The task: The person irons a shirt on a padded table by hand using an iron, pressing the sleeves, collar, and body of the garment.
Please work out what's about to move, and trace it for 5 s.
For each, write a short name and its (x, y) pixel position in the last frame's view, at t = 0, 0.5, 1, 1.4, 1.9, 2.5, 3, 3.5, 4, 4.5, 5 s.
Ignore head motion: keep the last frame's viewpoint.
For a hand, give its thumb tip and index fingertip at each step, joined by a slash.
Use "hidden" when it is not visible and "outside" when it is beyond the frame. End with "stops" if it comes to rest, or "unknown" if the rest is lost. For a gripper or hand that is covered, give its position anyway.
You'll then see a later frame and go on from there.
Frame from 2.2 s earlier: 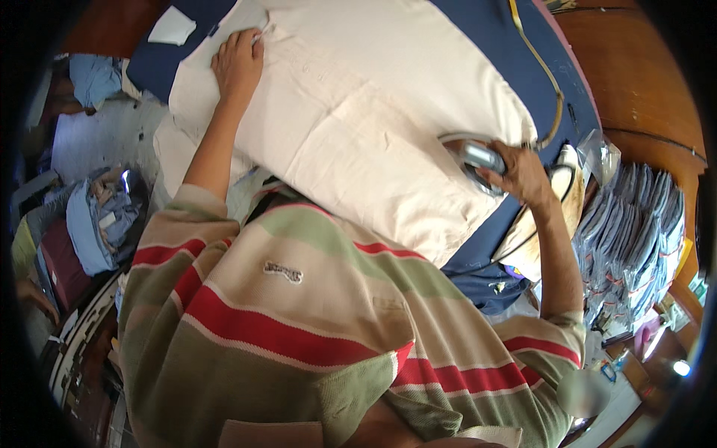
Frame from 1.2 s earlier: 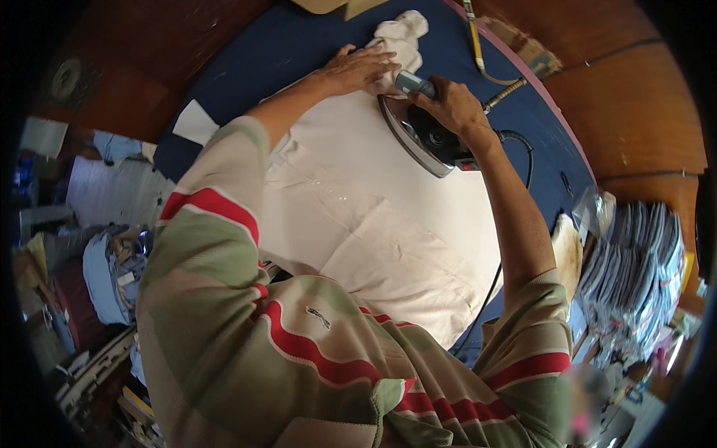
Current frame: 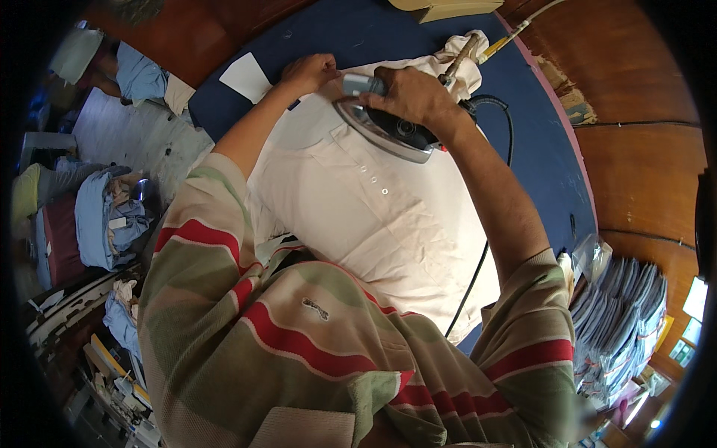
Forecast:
steam iron with grey handle: (389, 123) (382, 108) (382, 113) (393, 100) (397, 105) (399, 132) (418, 125) (406, 138) (400, 126) stops
left hand: (333, 73)/(330, 70) (326, 65)/(326, 61) (340, 140)/(330, 136) stops
right hand: (363, 98)/(379, 83) (354, 78)/(374, 63) (356, 91)/(373, 75) (371, 62)/(392, 57) (377, 68)/(400, 66) (380, 101)/(405, 92) (405, 96)/(424, 88) (396, 118)/(421, 110) (385, 101)/(410, 93) unknown

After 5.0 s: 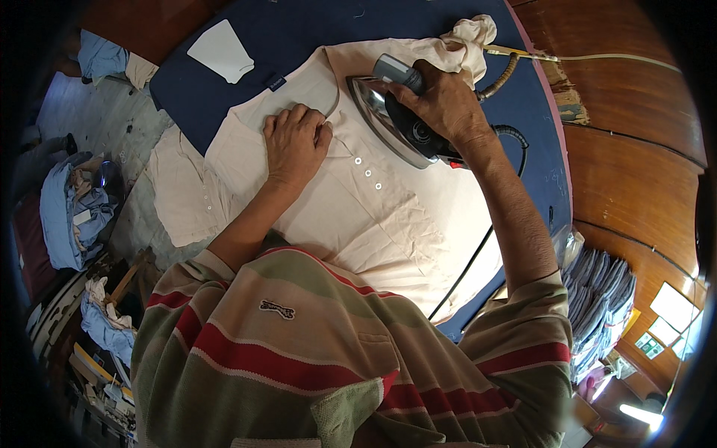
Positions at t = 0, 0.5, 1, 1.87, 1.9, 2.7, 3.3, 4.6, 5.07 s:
steam iron with grey handle: (402, 118) (413, 104) (406, 128) (508, 265) (508, 267) (518, 265) (499, 278) (505, 262) (527, 306)
cream buttoned shirt: (375, 199) (375, 199) (375, 199) (375, 199) (375, 199) (375, 199) (394, 204) (377, 183) (380, 188)
left hand: (325, 126)/(318, 125) (326, 125)/(321, 127) (323, 124)/(317, 124) (342, 109)/(350, 75) (340, 111)/(346, 76) (462, 100)/(470, 99) (516, 236)/(515, 228) (444, 82)/(451, 73) (449, 65)/(454, 58)
right hand: (389, 87)/(414, 80) (406, 63)/(428, 62) (391, 94)/(413, 85) (496, 243)/(505, 234) (496, 246)/(505, 237) (499, 240)/(506, 228) (488, 271)/(495, 264) (487, 239)/(496, 222) (537, 288)/(544, 284)

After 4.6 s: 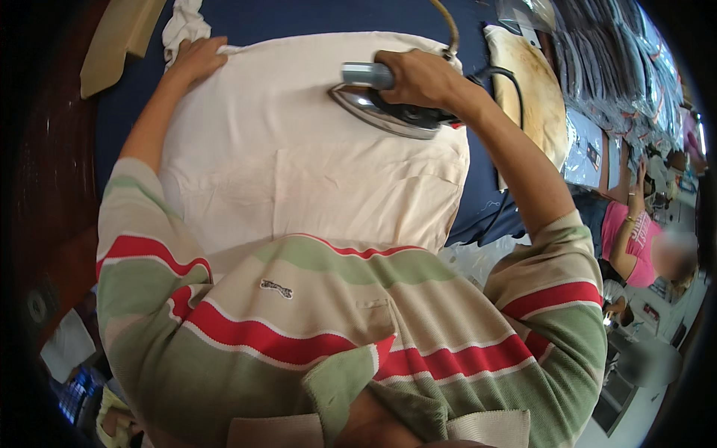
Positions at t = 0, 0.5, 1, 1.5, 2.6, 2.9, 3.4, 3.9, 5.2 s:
steam iron with grey handle: (391, 104) (532, 106) (536, 101) stops
cream buttoned shirt: (308, 146) (315, 145) (307, 158) (311, 127) (289, 122) (293, 116) (294, 127) (300, 141) (317, 140)
white paper tag: hidden hidden hidden hidden (136, 164) (122, 151) (115, 161) stops
left hand: (219, 57)/(221, 42) (202, 51)/(203, 40) (174, 53)/(167, 52) (242, 12)/outside (144, 183)/(126, 182) (133, 171)/(115, 163) (167, 162)/(152, 152) (265, 219)/(258, 200) (267, 228)/(263, 222)
right hand: (388, 94)/(380, 70) (539, 76)/(546, 65) (429, 48)/(433, 33) (449, 10)/outside (456, 111)/(456, 99) (432, 97)/(437, 73) (447, 97)/(454, 72) (427, 208)/(429, 177) (456, 213)/(456, 203)

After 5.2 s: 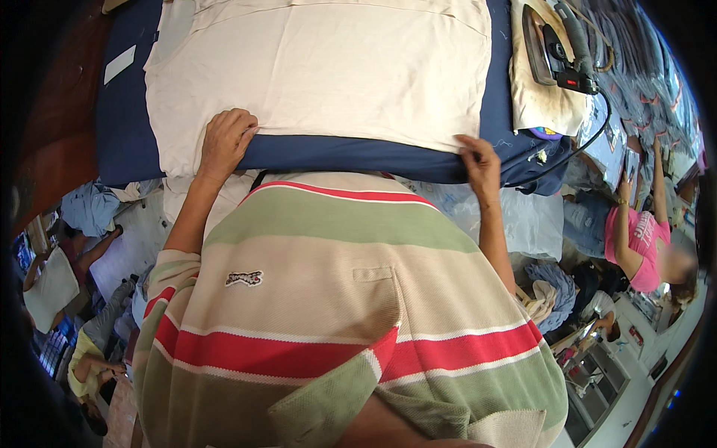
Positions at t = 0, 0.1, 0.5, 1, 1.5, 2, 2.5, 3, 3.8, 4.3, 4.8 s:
steam iron with grey handle: (557, 52) (557, 52) (557, 52) (557, 52) (547, 43) (514, 49) (200, 75) (169, 81) (283, 141) (213, 56) (183, 62)
cream buttoned shirt: (325, 50) (322, 51) (320, 53) (316, 47) (304, 45) (270, 43) (188, 93) (188, 93) (188, 93) (188, 93) (283, 47)
left hand: (255, 130)/(252, 123) (256, 131)/(254, 125) (257, 148)/(256, 143) (279, 102)/(261, 73) (163, 91)/(144, 99) (162, 62)/(158, 66) (172, 94)/(171, 100) (171, 125)/(176, 130) (166, 126)/(172, 131) (160, 105)/(161, 109) (160, 59)/(158, 64)
right hand: (465, 149)/(466, 137) (473, 150)/(472, 139) (466, 169)/(466, 163) (397, 95)/(414, 67) (557, 29)/(577, 25) (516, 26)/(524, 13) (183, 63)/(194, 36) (145, 83)/(147, 56) (290, 124)/(292, 95) (194, 40)/(207, 15) (167, 49)/(177, 25)

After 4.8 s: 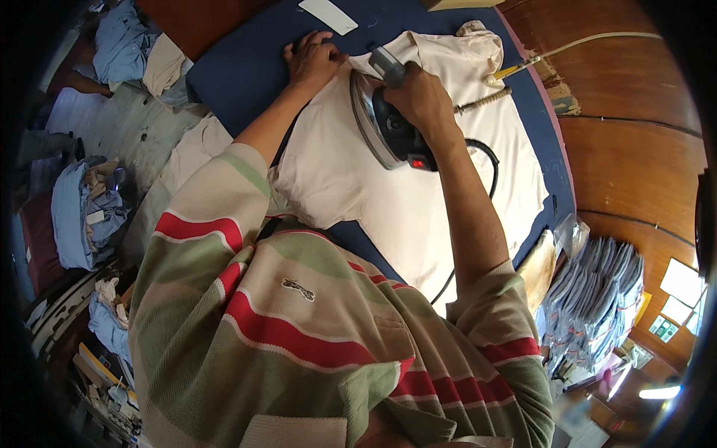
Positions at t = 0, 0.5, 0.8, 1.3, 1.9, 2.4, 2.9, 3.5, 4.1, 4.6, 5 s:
steam iron with grey handle: (387, 118) (368, 92) (361, 97) (393, 189) (440, 248) (488, 292) (467, 310) (474, 252) (435, 230) (467, 316) (487, 283)
left hand: (346, 58)/(336, 56) (310, 109)/(302, 109) (305, 110)/(301, 110) (297, 103)/(293, 99) (382, 166)/(390, 135) (371, 203)/(386, 173) (363, 196)/(380, 167) (368, 195)/(383, 162) (373, 187)/(387, 158) (380, 206)/(395, 177) (388, 213)/(400, 183)
right hand: (389, 88)/(409, 79) (354, 61)/(379, 48) (353, 75)/(367, 52) (392, 165)/(408, 151) (436, 224)/(449, 213) (503, 276)/(510, 275) (478, 293)/(488, 294) (467, 230)/(474, 217) (431, 209)/(438, 201) (476, 302)/(486, 295) (493, 271)/(501, 259)

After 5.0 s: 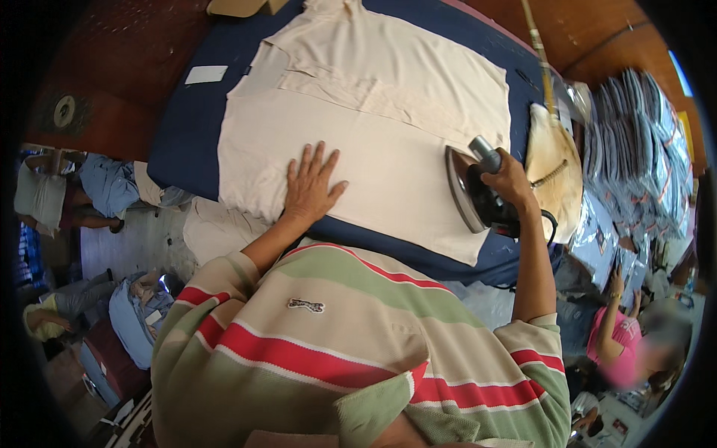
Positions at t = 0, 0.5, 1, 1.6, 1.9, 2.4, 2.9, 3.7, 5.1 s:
steam iron with grey handle: (479, 190) (350, 139) (403, 117) (397, 107) (380, 55) (313, 58) (325, 57) (284, 72) (347, 116)
left hand: (341, 183)/(334, 151) (295, 110)/(293, 92) (314, 82)/(316, 64) (297, 85)/(300, 63) (265, 77)/(256, 56) (235, 105)/(228, 106) (393, 136)/(395, 110) (413, 131)/(417, 115) unknown
right hand: (484, 175)/(490, 159) (349, 126)/(355, 111) (407, 100)/(410, 87) (397, 90)/(399, 77) (379, 39)/(373, 23) (310, 45)/(297, 36) (319, 42)/(306, 33) (281, 64)/(249, 65) (340, 99)/(353, 90)

